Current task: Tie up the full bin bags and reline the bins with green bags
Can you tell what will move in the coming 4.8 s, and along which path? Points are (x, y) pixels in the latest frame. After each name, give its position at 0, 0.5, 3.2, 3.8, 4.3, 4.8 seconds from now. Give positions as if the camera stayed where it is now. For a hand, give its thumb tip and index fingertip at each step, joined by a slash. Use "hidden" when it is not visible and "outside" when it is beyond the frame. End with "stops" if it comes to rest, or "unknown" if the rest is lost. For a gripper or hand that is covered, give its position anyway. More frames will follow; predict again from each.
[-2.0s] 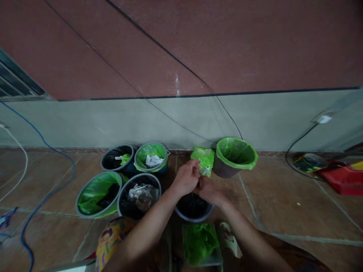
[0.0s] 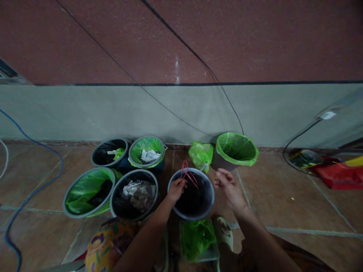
left hand: (186, 181)/(187, 183) (182, 195)/(183, 182) (192, 206)/(192, 194) (186, 198)/(188, 199) (189, 187)/(180, 182) (182, 178)/(185, 178)

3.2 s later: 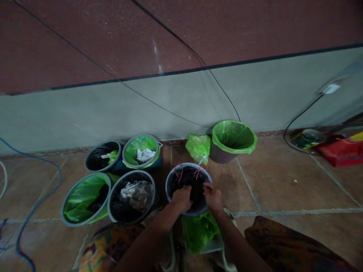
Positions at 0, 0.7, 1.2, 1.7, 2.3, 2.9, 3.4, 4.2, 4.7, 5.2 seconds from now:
left hand: (191, 201)/(190, 189) (183, 195)/(186, 196) (187, 183)/(177, 178) (178, 175)/(181, 174) (179, 171)/(183, 177) (184, 179)/(188, 184) (194, 185)/(194, 186) (189, 186)/(191, 185) (184, 184)/(190, 181) (185, 183)/(190, 183)
right hand: (206, 187)/(202, 185) (194, 194)/(190, 192) (197, 171)/(197, 178) (206, 171)/(200, 176) (187, 173)/(189, 173) (194, 164)/(196, 164) (174, 174)/(174, 177) (195, 187)/(192, 193) (189, 178)/(183, 179) (186, 185)/(184, 185)

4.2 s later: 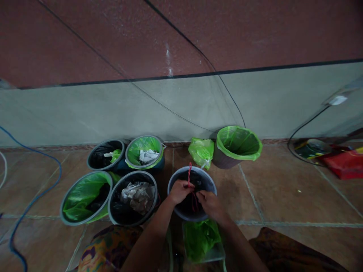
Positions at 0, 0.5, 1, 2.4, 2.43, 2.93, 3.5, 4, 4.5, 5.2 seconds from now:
left hand: (193, 190)/(195, 189) (187, 188)/(194, 185) (188, 187)/(193, 186) (190, 187)/(193, 186) (190, 188)/(193, 186) (185, 190)/(186, 196) (197, 190)/(195, 187) (194, 189)/(194, 190) (192, 187)/(192, 186) (190, 186)/(193, 184)
right hand: (199, 191)/(195, 197) (193, 182)/(186, 182) (190, 189)/(187, 188) (194, 181)/(197, 186) (194, 181)/(197, 186) (197, 181)/(200, 187) (194, 184)/(193, 187) (197, 189)/(187, 181) (194, 188)/(193, 192) (194, 184)/(188, 183)

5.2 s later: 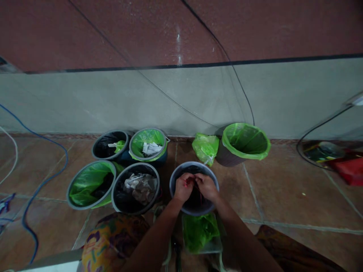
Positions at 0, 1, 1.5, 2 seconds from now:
left hand: (192, 181)/(196, 180) (191, 182)/(190, 185) (191, 188)/(191, 180) (186, 191)/(186, 186)
right hand: (197, 179)/(191, 178) (200, 180)/(196, 182) (205, 179)/(201, 173) (201, 194)/(203, 185)

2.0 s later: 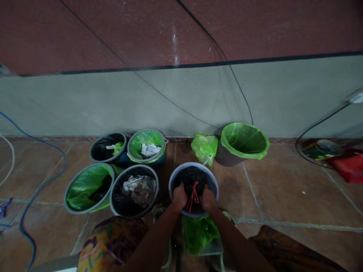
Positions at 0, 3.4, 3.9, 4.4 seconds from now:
black bin bag with red drawstring: (193, 187) (186, 138) (183, 142) (180, 142)
left hand: (186, 193)/(186, 187) (180, 150)/(173, 140) (181, 151)/(174, 143) (186, 156)/(182, 147)

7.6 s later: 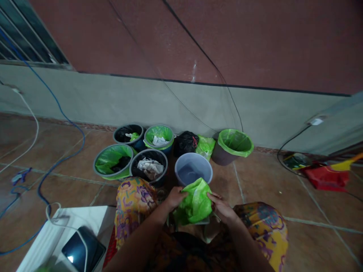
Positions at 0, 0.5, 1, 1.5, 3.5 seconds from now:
empty green bin bag: (196, 200) (190, 200) (186, 200) (191, 202) (204, 187)
left hand: (190, 194)/(188, 196) (185, 186)/(184, 188) (186, 188)/(184, 191) (179, 182)/(177, 180) (167, 177)/(169, 175)

